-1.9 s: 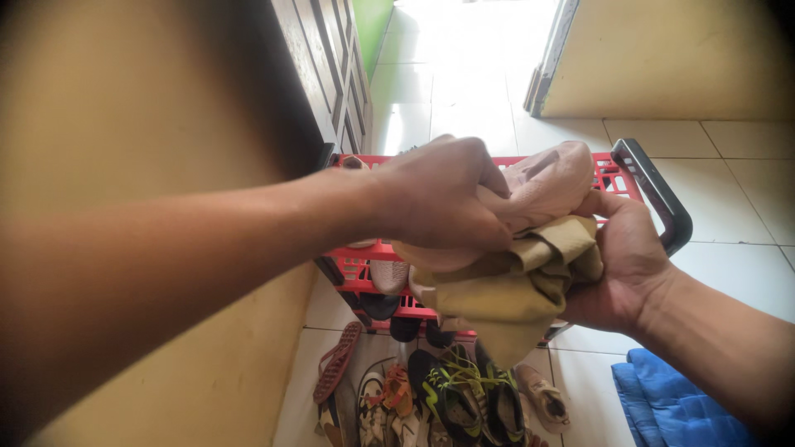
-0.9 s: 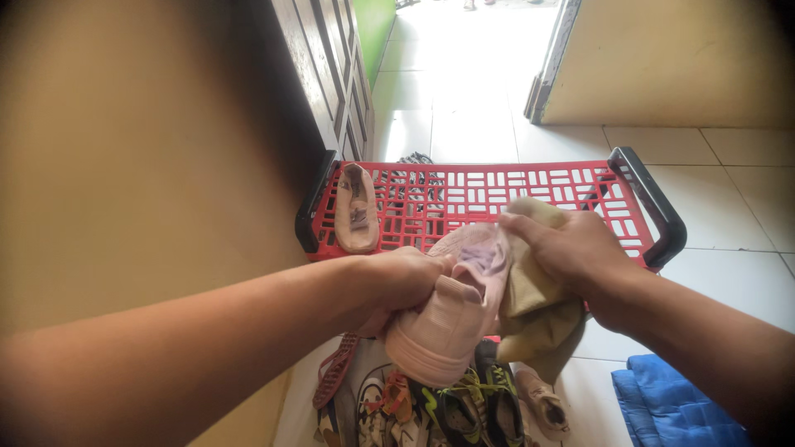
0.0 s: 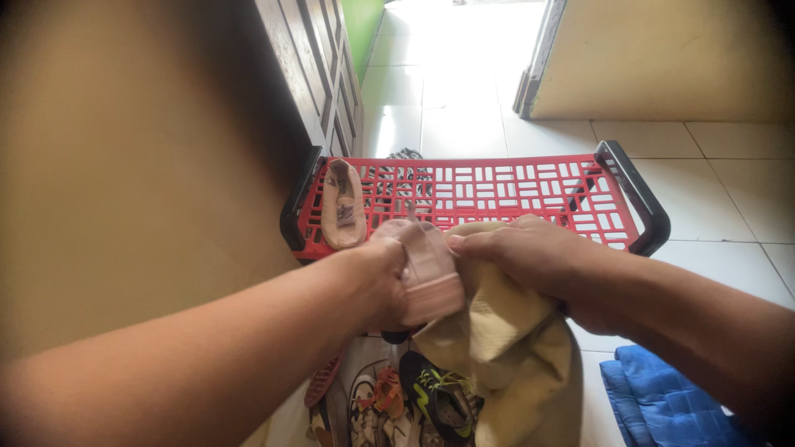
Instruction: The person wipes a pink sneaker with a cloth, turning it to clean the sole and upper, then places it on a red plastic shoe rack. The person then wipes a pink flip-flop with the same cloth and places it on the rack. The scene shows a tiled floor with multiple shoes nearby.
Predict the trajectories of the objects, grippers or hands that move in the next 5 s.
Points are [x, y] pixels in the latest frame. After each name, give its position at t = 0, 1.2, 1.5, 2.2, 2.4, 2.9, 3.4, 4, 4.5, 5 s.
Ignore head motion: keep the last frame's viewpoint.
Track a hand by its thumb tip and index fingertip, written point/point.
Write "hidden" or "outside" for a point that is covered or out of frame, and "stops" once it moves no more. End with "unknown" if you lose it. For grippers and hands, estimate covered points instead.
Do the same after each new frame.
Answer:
pink sneaker: [425, 271] [439, 253] [429, 234] [438, 252] [441, 247] [439, 237] [381, 218] [431, 252] [443, 270] [445, 261]
khaki cloth: [509, 341] [498, 339] [504, 336] [535, 323] [534, 316] [538, 318] [480, 338] [543, 338] [561, 294] [555, 312]
left hand: [451, 239]/[455, 257] [429, 197]/[444, 233] [397, 177]/[437, 216] [389, 214]/[416, 227] [407, 210]/[415, 217] [417, 191]/[361, 239] [438, 193]/[353, 257] [433, 238]/[357, 216] [404, 203]/[425, 217] [402, 161]/[418, 201]
right hand: [457, 239]/[441, 256] [439, 205]/[449, 255] [437, 262]/[438, 252] [505, 216]/[494, 246] [512, 216]/[509, 242] [497, 212]/[519, 245] [440, 224]/[458, 247] [508, 269]/[511, 283] [542, 216]/[536, 242] [468, 266]/[467, 234]

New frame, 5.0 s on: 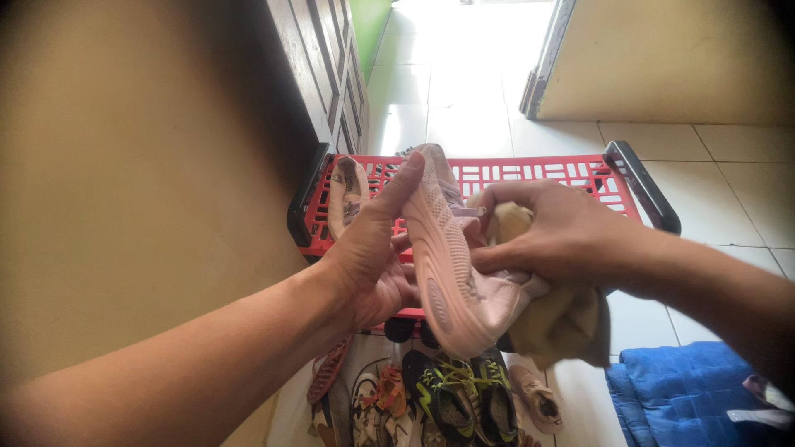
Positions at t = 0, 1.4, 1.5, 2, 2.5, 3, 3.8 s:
pink sneaker: [450, 258] [503, 291] [497, 286] [508, 280] [479, 253] [461, 240] [447, 243]
khaki cloth: [559, 310] [497, 209] [484, 206] [490, 193] [577, 111] [518, 212] [510, 208]
left hand: [409, 158]/[423, 199] [439, 236]/[444, 252] [450, 236]/[444, 262] [476, 234]/[459, 263] [461, 215]/[447, 248] [439, 203]/[428, 232] [432, 197]/[428, 229]
right hand: [473, 264]/[472, 233] [484, 232]/[464, 221] [481, 230]/[463, 221] [485, 223]/[481, 222] [566, 134]/[547, 89] [533, 234]/[518, 203] [525, 241]/[482, 201]

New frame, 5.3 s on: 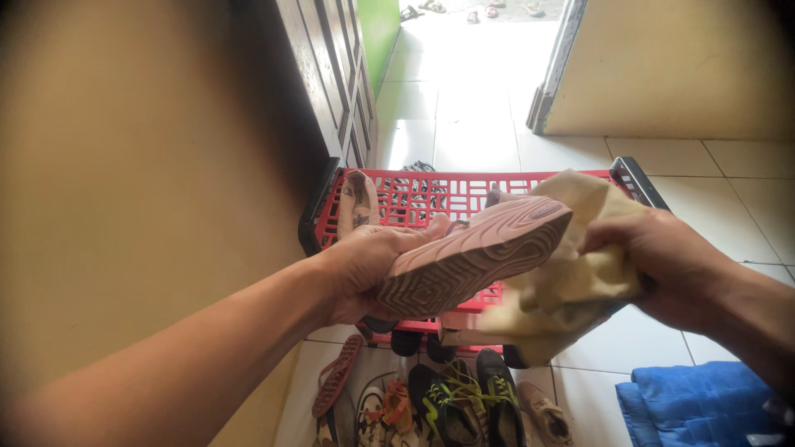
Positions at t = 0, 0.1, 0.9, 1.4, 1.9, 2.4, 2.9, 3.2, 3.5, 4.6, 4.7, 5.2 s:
pink sneaker: [475, 255] [475, 249] [469, 221] [423, 246] [410, 264] [402, 252] [416, 237] [421, 253] [439, 258] [427, 262] [435, 271] [449, 268]
khaki cloth: [571, 273] [572, 274] [540, 265] [490, 237] [490, 233] [505, 203] [489, 222] [523, 218] [508, 246] [540, 218] [553, 253] [539, 308]
left hand: [447, 215]/[465, 258] [441, 217]/[459, 260] [389, 193]/[414, 227] [420, 194]/[455, 205] [428, 214]/[452, 225] [440, 203]/[459, 219] [459, 196]/[479, 211] [467, 211]/[487, 229] [467, 213]/[491, 227] [466, 218]/[489, 243] [472, 233]/[498, 263] [463, 206]/[516, 265]
right hand: [576, 239]/[559, 209] [589, 221]/[550, 198] [505, 181]/[513, 190] [460, 240]/[444, 205] [490, 251]/[469, 222] [476, 264]/[470, 213] [480, 261]/[472, 213] [515, 245]/[499, 217] [493, 254]/[480, 234] [538, 222]/[534, 192] [553, 209]/[548, 206] [524, 211]/[492, 230]

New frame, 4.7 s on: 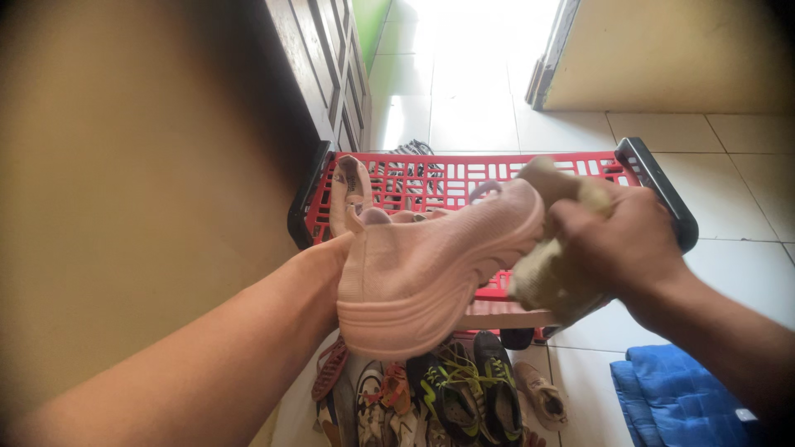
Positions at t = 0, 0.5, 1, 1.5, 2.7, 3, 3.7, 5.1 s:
pink sneaker: [435, 267] [449, 265] [471, 225] [440, 210] [442, 229] [464, 213] [445, 219] [416, 253]
khaki cloth: [556, 248] [542, 307] [534, 274] [518, 293] [544, 267] [552, 303] [541, 289] [493, 257]
left hand: [473, 228]/[500, 259] [464, 202]/[519, 263] [434, 194]/[411, 179] [426, 195]/[367, 211] [395, 207]/[417, 227] [412, 185]/[428, 221] [442, 190]/[372, 231] [434, 239]/[371, 281]
right hand: [558, 203]/[552, 199] [528, 206]/[494, 224] [552, 191]/[546, 205] [529, 184]/[512, 222] [533, 164]/[528, 200] [552, 197]/[528, 213] [508, 248]/[525, 202] [486, 274]/[478, 231]

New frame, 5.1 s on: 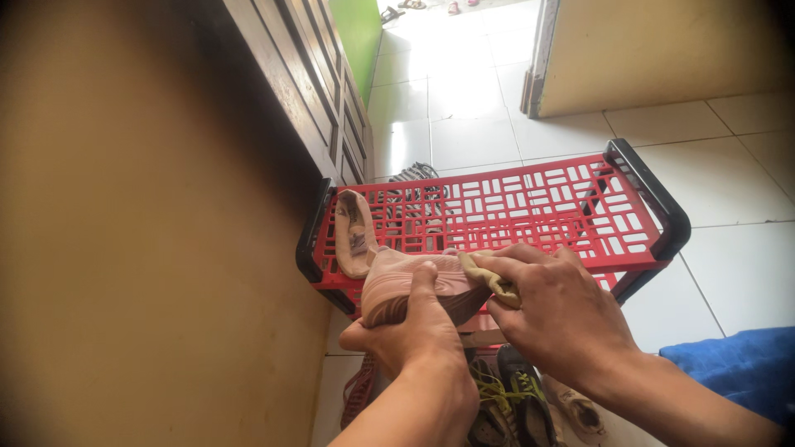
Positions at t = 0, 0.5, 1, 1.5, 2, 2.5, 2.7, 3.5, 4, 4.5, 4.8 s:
pink sneaker: [416, 283] [418, 271] [432, 269] [444, 269] [457, 269] [446, 269] [444, 285] [434, 290] [403, 307] [423, 315] [369, 311]
khaki cloth: [493, 279] [497, 261] [513, 245] [525, 217] [524, 228] [546, 290] [552, 290] [505, 257] [456, 262] [525, 237] [449, 242]
left hand: [431, 267]/[374, 315] [430, 249]/[373, 307] [438, 245]/[394, 319] [428, 249]/[384, 312] [436, 246]/[421, 309] [394, 254]/[419, 265] [390, 271]/[427, 282] [395, 282]/[441, 252] [404, 244]/[446, 255] [419, 262]/[474, 272] [403, 254]/[434, 240]
right hand: [488, 298]/[476, 254] [483, 286]/[474, 228] [509, 288]/[468, 245] [521, 254]/[498, 205] [520, 273]/[487, 225] [491, 249]/[500, 217] [484, 257]/[494, 220] [498, 267]/[482, 237] [468, 324]/[409, 268] [525, 273]/[484, 234] [472, 313]/[428, 242]

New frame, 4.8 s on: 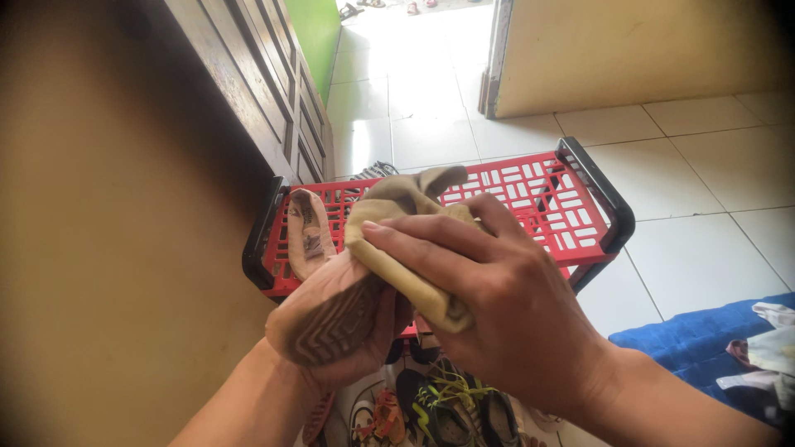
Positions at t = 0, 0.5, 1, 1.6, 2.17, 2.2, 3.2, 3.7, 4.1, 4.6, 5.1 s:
pink sneaker: [329, 310] [373, 325] [389, 341] [419, 321] [409, 327] [405, 331] [366, 312] [388, 327] [430, 305] [409, 325] [399, 262]
khaki cloth: [404, 236] [484, 230] [523, 237] [474, 250] [488, 250] [482, 250] [493, 241] [503, 338] [514, 310] [499, 321] [436, 262]
left hand: [364, 251]/[394, 236] [363, 277]/[428, 284] [358, 255]/[421, 263] [428, 287]/[472, 289] [431, 315]/[474, 317] [430, 311]/[474, 316] [357, 252]/[408, 259] [397, 252]/[448, 291] [419, 222]/[437, 250] [432, 228]/[448, 272] [396, 240]/[403, 253]
right hand: [430, 308]/[381, 237] [483, 250]/[446, 214] [512, 271]/[491, 233] [451, 272]/[435, 224] [479, 258]/[457, 222] [473, 261]/[449, 223] [505, 219]/[495, 196] [462, 219]/[440, 236] [454, 259]/[453, 233] [429, 284]/[426, 245] [403, 291]/[425, 252]

